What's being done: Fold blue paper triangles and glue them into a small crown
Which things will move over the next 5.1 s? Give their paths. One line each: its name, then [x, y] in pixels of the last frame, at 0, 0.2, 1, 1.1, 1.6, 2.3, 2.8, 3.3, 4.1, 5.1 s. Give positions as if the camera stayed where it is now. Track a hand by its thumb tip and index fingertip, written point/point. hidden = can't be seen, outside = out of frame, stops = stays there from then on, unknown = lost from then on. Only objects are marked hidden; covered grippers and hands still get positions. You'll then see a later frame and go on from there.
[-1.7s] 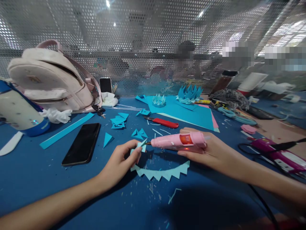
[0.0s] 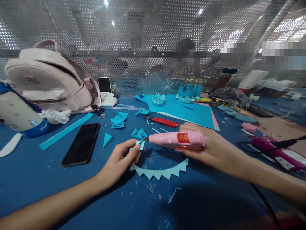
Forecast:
pink hot glue gun: [182, 139] [184, 139] [188, 132] [188, 136] [184, 135] [191, 125] [206, 117] [212, 124] stops
light blue zigzag paper crown strip: [158, 174] [158, 174] [158, 175] [159, 175] [158, 175] [159, 175] [158, 176] [159, 177] [148, 183] [149, 169]
left hand: [141, 144]/[141, 154] [141, 144]/[141, 155] [141, 145]/[141, 156] [142, 145]/[141, 156] [142, 145]/[141, 156] [141, 145]/[142, 155] [141, 145]/[143, 154] [142, 145]/[143, 153] [141, 146]/[142, 152] [136, 137]/[137, 151]
right hand: [175, 146]/[184, 146] [177, 144]/[185, 146] [177, 140]/[175, 134] [178, 144]/[178, 138] [175, 145]/[172, 136] [181, 132]/[185, 130] [202, 123]/[203, 125] unknown

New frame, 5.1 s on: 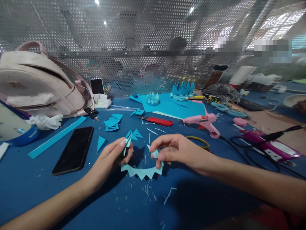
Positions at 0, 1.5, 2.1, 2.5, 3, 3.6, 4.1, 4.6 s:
light blue zigzag paper crown strip: [142, 172] [144, 162] [143, 160] [145, 159] [145, 160] [145, 160] [144, 155] [141, 153]
left hand: [128, 139]/[130, 154] [138, 157]/[134, 170] [136, 156]/[132, 169] [137, 155]/[130, 169] [137, 158]/[132, 171] [136, 160]/[130, 172] [136, 158]/[133, 167] [132, 155]/[134, 162]
right hand: [154, 158]/[149, 151] [149, 170]/[152, 151] [146, 161]/[151, 148] [150, 157]/[152, 145] [150, 161]/[151, 147] [150, 160]/[150, 148] [148, 156]/[149, 150] [151, 157]/[152, 162]

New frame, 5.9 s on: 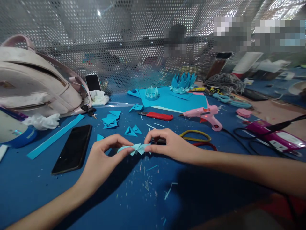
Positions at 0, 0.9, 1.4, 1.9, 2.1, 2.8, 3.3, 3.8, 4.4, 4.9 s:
light blue zigzag paper crown strip: [138, 149] [137, 149] [137, 148] [137, 149] [137, 152] [141, 155] [140, 155] [139, 156] [140, 157] [140, 158]
red utility knife: [158, 116] [158, 116] [158, 116] [158, 116] [158, 116] [158, 116] [158, 116] [158, 116] [158, 116] [152, 114]
left hand: [132, 147]/[132, 149] [133, 149]/[132, 152] [133, 150]/[134, 153] [134, 154]/[133, 164] [134, 158]/[133, 170] [137, 162]/[138, 173] [139, 162]/[140, 172] [142, 166]/[142, 171] [141, 168]/[144, 170] [140, 175]/[144, 172]
right hand: [142, 151]/[146, 150] [143, 149]/[145, 149] [142, 151]/[145, 150] [146, 158]/[150, 160] [149, 157]/[152, 162] [153, 166]/[156, 170] [152, 164]/[155, 170] [152, 164]/[155, 169] [153, 145]/[153, 143] [155, 117]/[154, 114]

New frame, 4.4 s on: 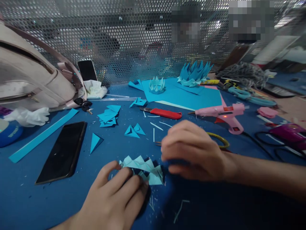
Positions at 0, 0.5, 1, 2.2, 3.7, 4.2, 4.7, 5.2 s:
light blue zigzag paper crown strip: [143, 169] [144, 172] [143, 173] [135, 175] [145, 168] [156, 168] [156, 161] [150, 158]
red utility knife: [164, 113] [157, 111] [188, 137] [163, 178] [166, 109] [178, 111] stops
left hand: [146, 190]/[147, 185] [144, 199]/[147, 189] [146, 204]/[147, 196] [143, 211]/[145, 201] [145, 185]/[146, 183] [146, 166]/[146, 171] [159, 166]/[156, 172] [151, 162]/[151, 167]
right hand: [163, 163]/[162, 157] [161, 114]/[159, 112] [185, 150]/[173, 139] [151, 186]/[147, 185] [162, 112]/[162, 113] [170, 149]/[162, 151] [163, 159]/[168, 163] [160, 157]/[163, 161]

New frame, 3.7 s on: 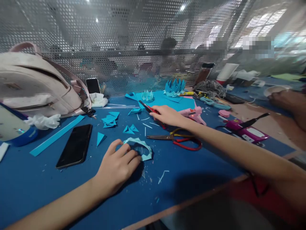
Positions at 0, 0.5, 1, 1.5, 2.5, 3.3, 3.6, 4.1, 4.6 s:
light blue zigzag paper crown strip: [139, 148] [145, 140] [145, 137] [141, 135] [143, 134] [143, 133] [143, 130] stops
left hand: [139, 157]/[140, 158] [139, 141]/[140, 145] [147, 140]/[145, 145] [142, 138]/[142, 142] [149, 145]/[153, 149] [207, 181]/[192, 181] [142, 159]/[141, 170] unknown
right hand: [150, 113]/[151, 114] [151, 127]/[147, 130] [149, 135]/[151, 136] [146, 134]/[148, 135] [147, 129]/[149, 131] [147, 127]/[148, 128] [148, 123]/[149, 125] [148, 121]/[150, 125] [148, 119]/[151, 124]

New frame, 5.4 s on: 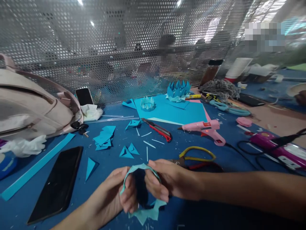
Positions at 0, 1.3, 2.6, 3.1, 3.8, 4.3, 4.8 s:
light blue zigzag paper crown strip: [143, 191] [146, 212] [140, 184] [141, 170] [138, 172] [136, 173] [120, 149]
left hand: [129, 167]/[128, 188] [139, 190]/[139, 227] [126, 162]/[127, 177] [121, 176]/[136, 174] [126, 175]/[127, 176] [122, 160]/[125, 167] [94, 140]/[118, 128]
right hand: [148, 160]/[159, 186] [146, 191]/[162, 217] [145, 160]/[154, 171] [151, 163]/[158, 162] [149, 161]/[146, 164] [150, 162]/[152, 163] [149, 177]/[130, 165]

